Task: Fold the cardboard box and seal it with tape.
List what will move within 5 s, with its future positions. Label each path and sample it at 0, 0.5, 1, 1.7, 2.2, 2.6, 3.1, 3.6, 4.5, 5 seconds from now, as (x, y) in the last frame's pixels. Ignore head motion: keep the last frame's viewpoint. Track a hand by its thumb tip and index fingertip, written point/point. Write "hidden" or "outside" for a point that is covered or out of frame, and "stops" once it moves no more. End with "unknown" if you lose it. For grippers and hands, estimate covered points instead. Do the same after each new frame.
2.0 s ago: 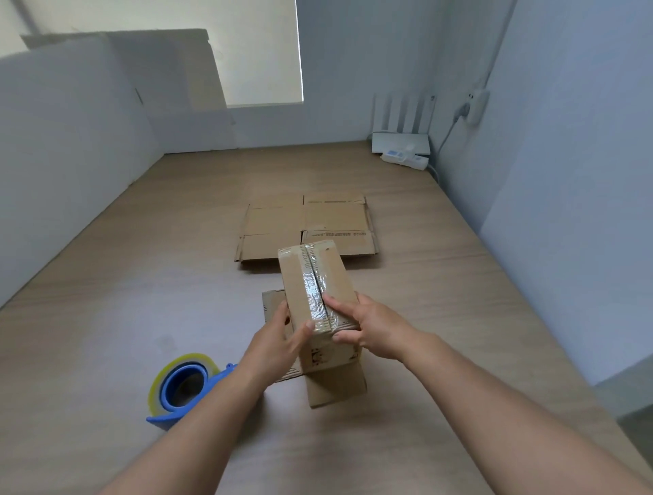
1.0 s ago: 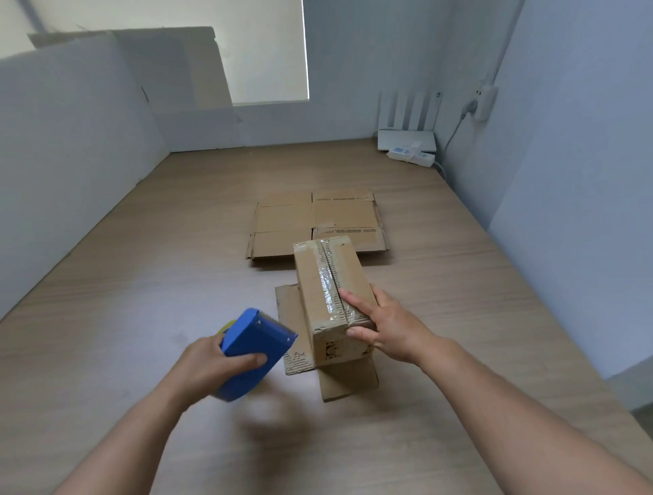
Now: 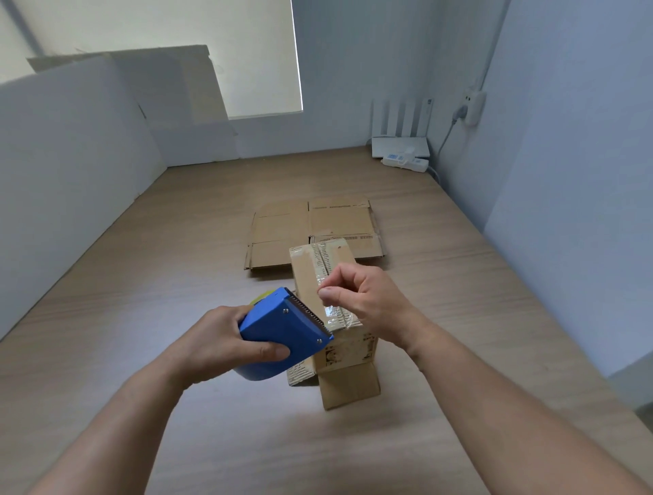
small narrow cardboard box: (335, 318) (335, 318) (335, 318) (324, 310) (317, 316) (318, 319) (324, 315) (333, 315) (337, 314) (334, 307)
blue tape dispenser with tape roll: (281, 333) (216, 363) (240, 364) (250, 365) (260, 354) (214, 368) (221, 380) stops
left hand: (286, 347)/(284, 327) (242, 333)/(217, 361) (277, 329)/(240, 353) (285, 334)/(252, 352) (293, 324)/(261, 323) (240, 358)/(215, 361) (295, 337)/(272, 316) (307, 311)/(305, 320) (319, 344)/(313, 292) (318, 337)/(313, 290)
right hand: (319, 291)/(319, 293) (387, 302)/(390, 312) (386, 319)/(389, 327) (360, 312)/(372, 323) (359, 307)/(371, 319) (359, 309)/(373, 322) (357, 307)/(373, 319) (353, 300)/(369, 313) (378, 315)/(360, 295) (376, 327)/(363, 297)

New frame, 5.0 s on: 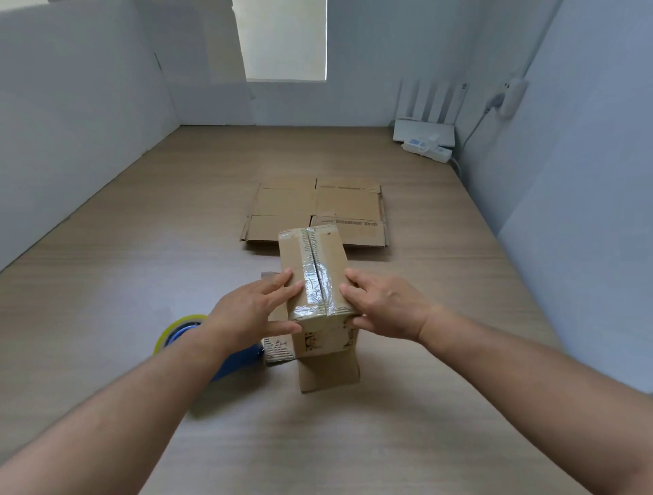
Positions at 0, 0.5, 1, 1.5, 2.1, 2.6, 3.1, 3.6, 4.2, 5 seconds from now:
small narrow cardboard box: (318, 295) (319, 291) (332, 292) (348, 320) (369, 296) (366, 323) outside hidden hidden hidden
left hand: (300, 323)/(302, 272) (308, 327)/(297, 279) (312, 302)/(288, 273) (311, 268)/(326, 294) (320, 251)/(340, 267) (313, 344)/(327, 332) outside unknown
right hand: (362, 321)/(354, 288) (351, 323)/(347, 283) (347, 266)/(360, 258) (385, 254)/(364, 298) (397, 263)/(389, 273) (421, 320)/(413, 326) outside/(388, 492) unknown

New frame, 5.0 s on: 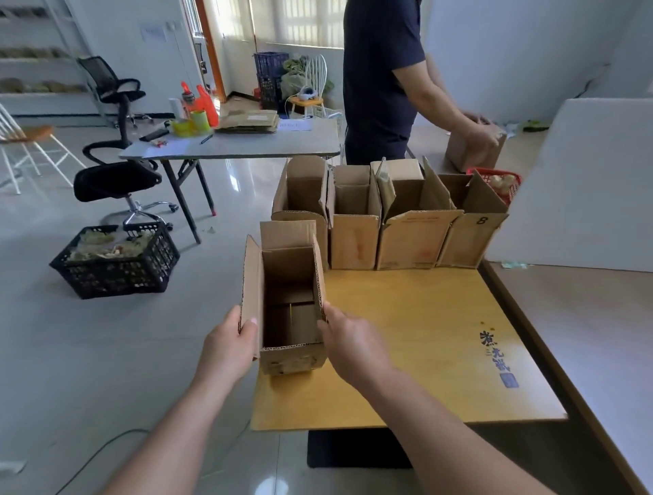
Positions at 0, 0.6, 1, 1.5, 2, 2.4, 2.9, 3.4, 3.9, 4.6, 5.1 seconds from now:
small narrow cardboard box: (288, 304) (267, 265) (271, 264) (273, 253) hidden hidden hidden hidden hidden hidden hidden
left hand: (249, 317)/(247, 318) (245, 259)/(245, 277) (256, 255)/(253, 258) (310, 259)/(295, 232) outside outside outside outside outside unknown
right hand: (320, 316)/(322, 298) (304, 268)/(305, 277) (302, 265)/(311, 276) (370, 281)/(373, 271) outside outside unknown

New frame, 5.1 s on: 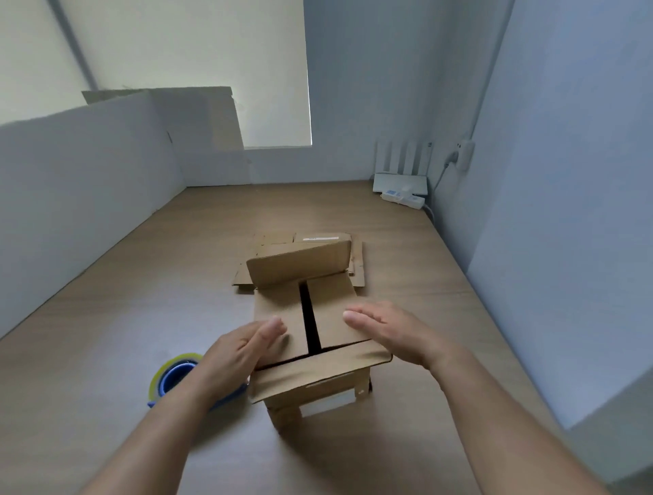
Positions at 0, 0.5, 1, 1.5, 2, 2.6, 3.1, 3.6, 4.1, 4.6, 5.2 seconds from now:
blue tape dispenser with tape roll: (186, 381) (186, 381) (186, 381) (186, 381) (186, 381) (186, 381) (186, 381) (186, 384) (185, 342) (278, 329) (297, 338)
wider cardboard box with white labels: (314, 337) (307, 339) (305, 341) (316, 340) (327, 334) (318, 358) stops
left hand: (274, 320)/(292, 327) (272, 335)/(271, 320) (270, 333)/(237, 281) (289, 320)/(273, 291) (302, 307)/(292, 285) (288, 347)/(283, 324) (251, 348)/(226, 335) (212, 400)/(186, 386) (196, 355)/(169, 351) (281, 348)/(276, 327) (301, 358)/(292, 332)
right hand: (341, 312)/(338, 304) (354, 319)/(352, 304) (334, 258)/(335, 253) (355, 309)/(355, 289) (358, 299)/(370, 274) (350, 343)/(360, 320) (345, 345)/(353, 318) (346, 347)/(354, 320) (350, 343)/(358, 318) (344, 342)/(353, 316) (335, 331)/(342, 300)

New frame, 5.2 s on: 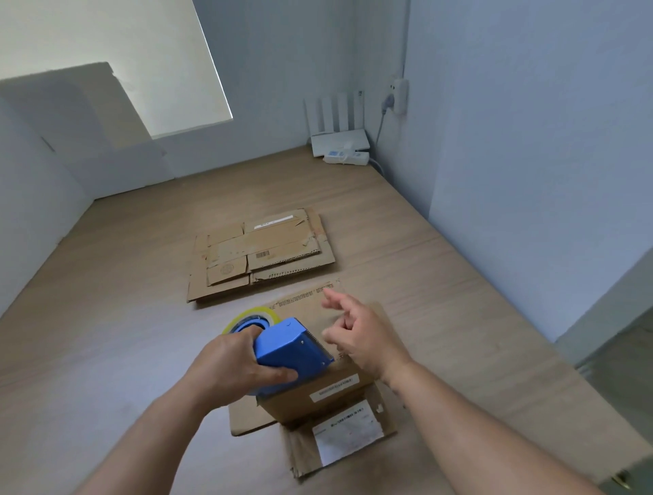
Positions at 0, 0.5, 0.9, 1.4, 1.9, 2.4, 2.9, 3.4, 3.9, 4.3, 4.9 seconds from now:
blue tape dispenser with tape roll: (283, 349) (282, 351) (226, 366) (227, 363) (232, 355) (224, 362) (154, 383) (187, 398) (158, 387) (172, 397) (164, 415)
wider cardboard box with white labels: (318, 365) (318, 365) (318, 365) (318, 365) (320, 352) (315, 359) (290, 356) (285, 358) (289, 367) (292, 367) (297, 357)
left hand: (294, 369)/(274, 342) (295, 366)/(277, 336) (268, 345)/(229, 357) (273, 342)/(229, 348) (275, 337)/(233, 346) (267, 343)/(235, 357) (183, 370)/(174, 388) (223, 379)/(199, 386) (174, 389)/(159, 391) (195, 374)/(171, 373) (281, 326)/(248, 357)
right hand: (324, 327)/(320, 290) (317, 317)/(321, 327) (365, 307)/(362, 324) (371, 308)/(366, 320) (359, 314)/(364, 333) (345, 308)/(351, 328) (340, 313)/(352, 329) (340, 313)/(350, 327) (338, 311)/(347, 327) (337, 313)/(347, 331) (297, 324)/(349, 313)

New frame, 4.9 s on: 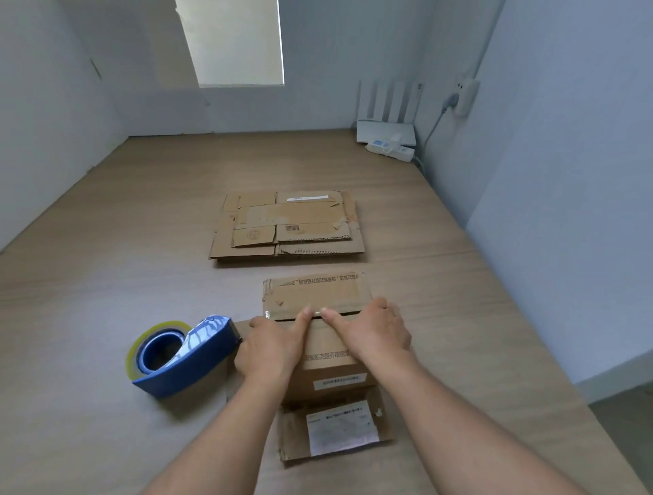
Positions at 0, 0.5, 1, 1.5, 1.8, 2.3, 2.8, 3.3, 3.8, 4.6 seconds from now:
blue tape dispenser with tape roll: (182, 357) (182, 357) (182, 357) (182, 357) (182, 357) (182, 357) (182, 357) (172, 361) (212, 347) (272, 365)
wider cardboard box with white labels: (321, 339) (323, 349) (348, 355) (351, 363) (339, 345) (329, 341) (325, 350) (321, 337) (322, 338) (341, 370)
left hand: (307, 304)/(266, 327) (295, 349)/(252, 314) (355, 394)/(299, 323) (343, 388)/(298, 326) (326, 368)/(295, 321) (331, 370)/(283, 316) (285, 372)/(251, 311) (215, 383)/(178, 364) (225, 358)/(201, 348) (276, 402)/(275, 353)
right hand: (324, 306)/(375, 307) (346, 286)/(378, 300) (335, 314)/(363, 280) (352, 402)/(349, 357) (340, 378)/(342, 336) (324, 335)/(332, 297) (332, 381)/(328, 336) (329, 370)/(328, 324) (333, 374)/(341, 321) (318, 365)/(302, 345)

